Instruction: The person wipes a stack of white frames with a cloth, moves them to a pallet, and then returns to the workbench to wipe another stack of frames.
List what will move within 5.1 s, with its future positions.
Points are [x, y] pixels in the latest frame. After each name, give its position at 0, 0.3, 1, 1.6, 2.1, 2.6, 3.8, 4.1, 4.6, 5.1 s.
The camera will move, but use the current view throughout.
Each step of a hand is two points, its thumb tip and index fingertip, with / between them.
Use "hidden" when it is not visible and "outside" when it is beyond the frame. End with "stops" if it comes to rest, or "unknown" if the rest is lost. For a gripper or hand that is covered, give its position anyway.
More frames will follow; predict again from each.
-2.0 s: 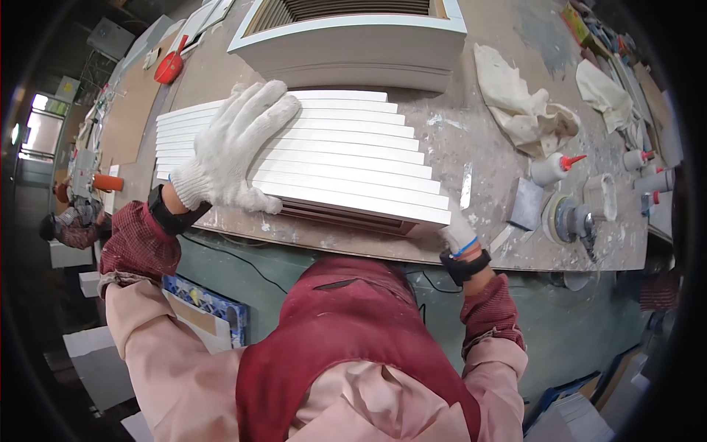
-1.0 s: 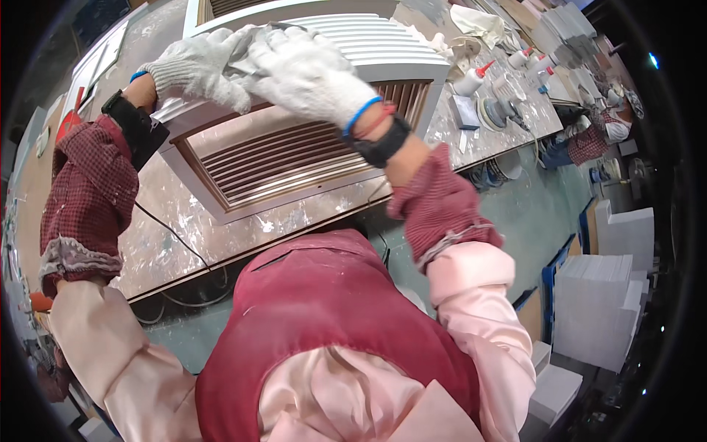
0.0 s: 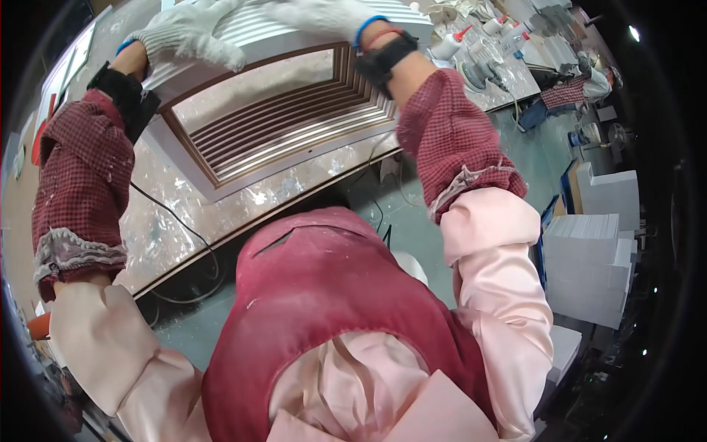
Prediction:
stack of white frames: [282, 83] [290, 76] [295, 83] [292, 79] [310, 74] [322, 67] [294, 74] [293, 78] [284, 81] [265, 87]
gray sanding cloth: hidden hidden hidden hidden hidden hidden [377, 34] [391, 36] [375, 69] [356, 43]
left hand: [235, 72]/outside [245, 68]/outside [231, 71]/outside [255, 72]/outside [247, 67]/outside [247, 84]/outside [239, 103]/[231, 9] [236, 98]/[232, 5] [209, 101]/[237, 3] [192, 102]/[239, 4]
right hand: [280, 6]/outside [346, 6]/outside [311, 23]/[299, 2] [404, 6]/outside [428, 27]/[423, 15] [406, 77]/[398, 65] [366, 38]/[367, 32] [391, 64]/[380, 46] [330, 93]/[371, 66] [305, 78]/[350, 46]

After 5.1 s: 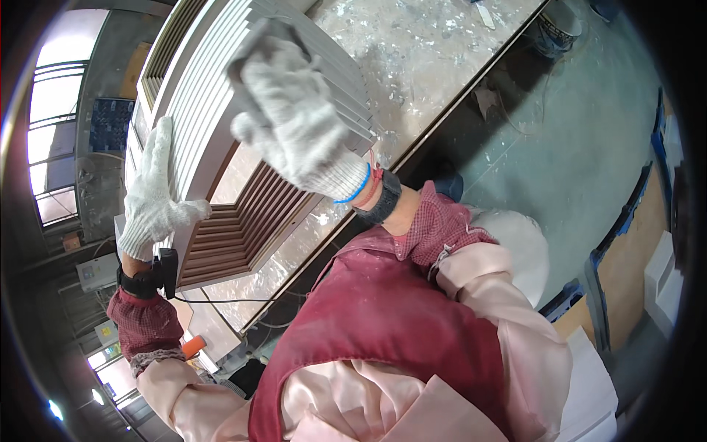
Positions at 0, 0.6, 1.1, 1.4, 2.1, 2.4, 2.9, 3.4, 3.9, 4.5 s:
stack of white frames: [243, 149] [254, 140] [244, 138] [242, 160] [253, 134] [249, 147] [253, 130] [237, 135] [239, 139] [250, 136]
gray sanding cloth: [265, 57] [338, 94] [346, 97] [232, 33] [348, 91] [239, 25] [284, 27] [280, 14] [299, 26] [334, 48]
left hand: [196, 210]/[161, 123] [201, 207]/[161, 120] [200, 207]/[162, 123] [209, 205]/[162, 120] [207, 212]/[159, 124] [208, 212]/[157, 122] [211, 210]/[159, 123] [204, 208]/[158, 126] [206, 211]/[159, 128] [212, 212]/[159, 126]
right hand: [249, 134]/[262, 65] [304, 135]/[326, 89] [306, 117]/[323, 78] [219, 94]/[241, 39] [333, 112]/[331, 87] [246, 82]/[250, 54] [295, 63]/[295, 44] [269, 41]/[274, 17] [294, 29]/[293, 15] [334, 60]/[335, 58]

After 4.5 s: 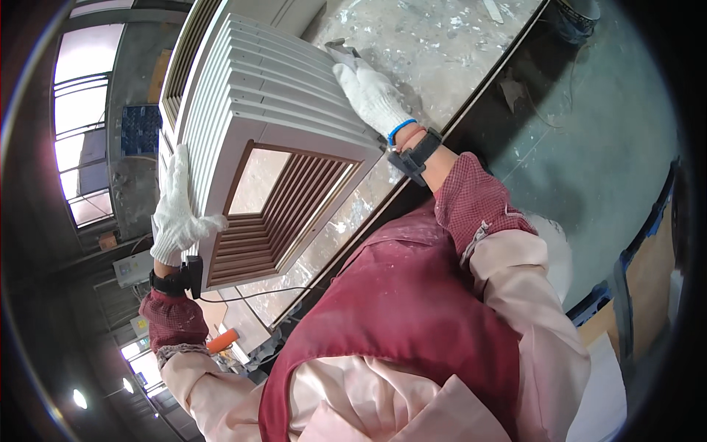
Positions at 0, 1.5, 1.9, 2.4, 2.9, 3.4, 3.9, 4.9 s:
stack of white frames: [265, 149] [262, 150] [269, 150] [265, 147] [263, 144] [272, 142] [267, 145] [241, 170]
gray sanding cloth: [342, 55] [361, 128] [482, 108] [379, 112] [369, 108] [371, 76] [338, 49] [431, 1]
left hand: [232, 222]/[179, 144] [227, 221]/[177, 141] [222, 224]/[178, 155] [219, 227]/[173, 163] [227, 220]/[178, 160] [227, 228]/[173, 160] [231, 224]/[178, 150] [238, 214]/[182, 145]
right hand: [342, 68]/[345, 64] [342, 163]/[342, 130] [488, 125]/[474, 127] [387, 149]/[386, 114] [350, 160]/[360, 122] [360, 109]/[369, 77] [342, 78]/[350, 69] [334, 21]/[292, 26]

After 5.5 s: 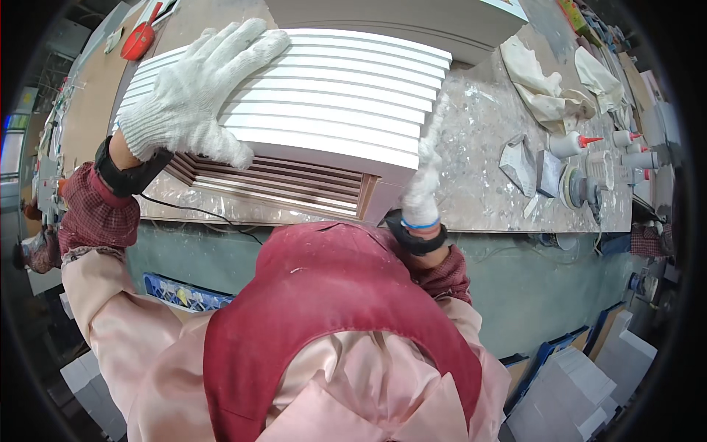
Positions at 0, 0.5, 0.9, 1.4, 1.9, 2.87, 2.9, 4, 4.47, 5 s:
stack of white frames: [298, 127] [279, 138] [266, 134] [277, 135] [248, 168] [293, 208] [296, 203] [366, 159] [361, 162] [369, 145]
left hand: [251, 157]/[280, 39] [205, 171]/[216, 52] [164, 179]/[163, 148] [189, 178]/[187, 147] [184, 244]/[182, 230] [254, 320]/[269, 296] [268, 314]/[281, 290] [390, 279]/[351, 239] [186, 153]/[198, 144] [206, 152]/[232, 150]
right hand: [427, 142]/[445, 104] [373, 243]/[433, 135] [422, 236]/[438, 180] [491, 177]/[484, 139] [411, 22]/[380, 29] [376, 175]/[361, 153] [368, 183]/[354, 153] [442, 100]/[422, 84] [489, 220]/[484, 200] [500, 207]/[479, 191]

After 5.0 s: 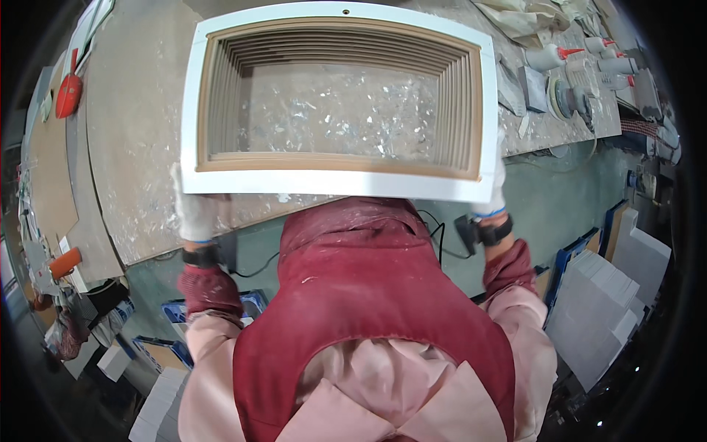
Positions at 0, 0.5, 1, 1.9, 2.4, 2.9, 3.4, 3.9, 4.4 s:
stack of white frames: [340, 105] [349, 97] [363, 82] [353, 89] [350, 92] [339, 97] [385, 84] [350, 90] [338, 92]
gray sanding cloth: [509, 88] [509, 88] [509, 88] [509, 88] [509, 88] [509, 88] [509, 88] [494, 72] [483, 96]
left hand: [172, 171]/[199, 158] [139, 119]/[170, 86] [183, 60]/[203, 64] [173, 119]/[188, 120] [157, 133]/[181, 131] [145, 136]/[170, 137] [316, 49]/outside [324, 24]/outside [322, 33]/outside
right hand: [495, 137]/[469, 124] [501, 104]/[480, 96] [494, 124]/[480, 111] [460, 99]/[465, 75] [459, 104]/[463, 72] [455, 98]/[458, 70] [439, 96]/[449, 68] [486, 93]/[494, 80] [460, 147]/[470, 106]

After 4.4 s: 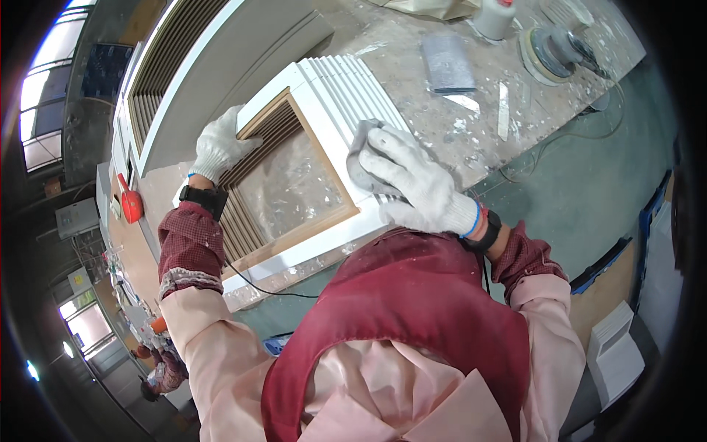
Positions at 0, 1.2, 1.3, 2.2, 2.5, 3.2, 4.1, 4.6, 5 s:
stack of white frames: [298, 177] [315, 179] [312, 177] [312, 178] [309, 175] [312, 177] [290, 176] [293, 186] [323, 181]
gray sanding cloth: [370, 157] [331, 100] [398, 165] [418, 183] [418, 171] [327, 98] [398, 32] [386, 36] [386, 36]
left hand: [258, 140]/[241, 109] [257, 137]/[243, 109] [254, 140]/[239, 112] [254, 139]/[237, 113] [257, 134]/[240, 108] [259, 131]/[242, 105] [174, 210]/[162, 193] [200, 227]/[214, 221] [220, 224]/[232, 217]
right hand: [387, 209]/[371, 169] [346, 141]/[326, 115] [399, 193]/[386, 163] [419, 227]/[407, 191] [423, 220]/[411, 182] [341, 129]/[319, 111] [402, 48]/[394, 35] [386, 90]/[392, 82] [430, 66]/[423, 70]

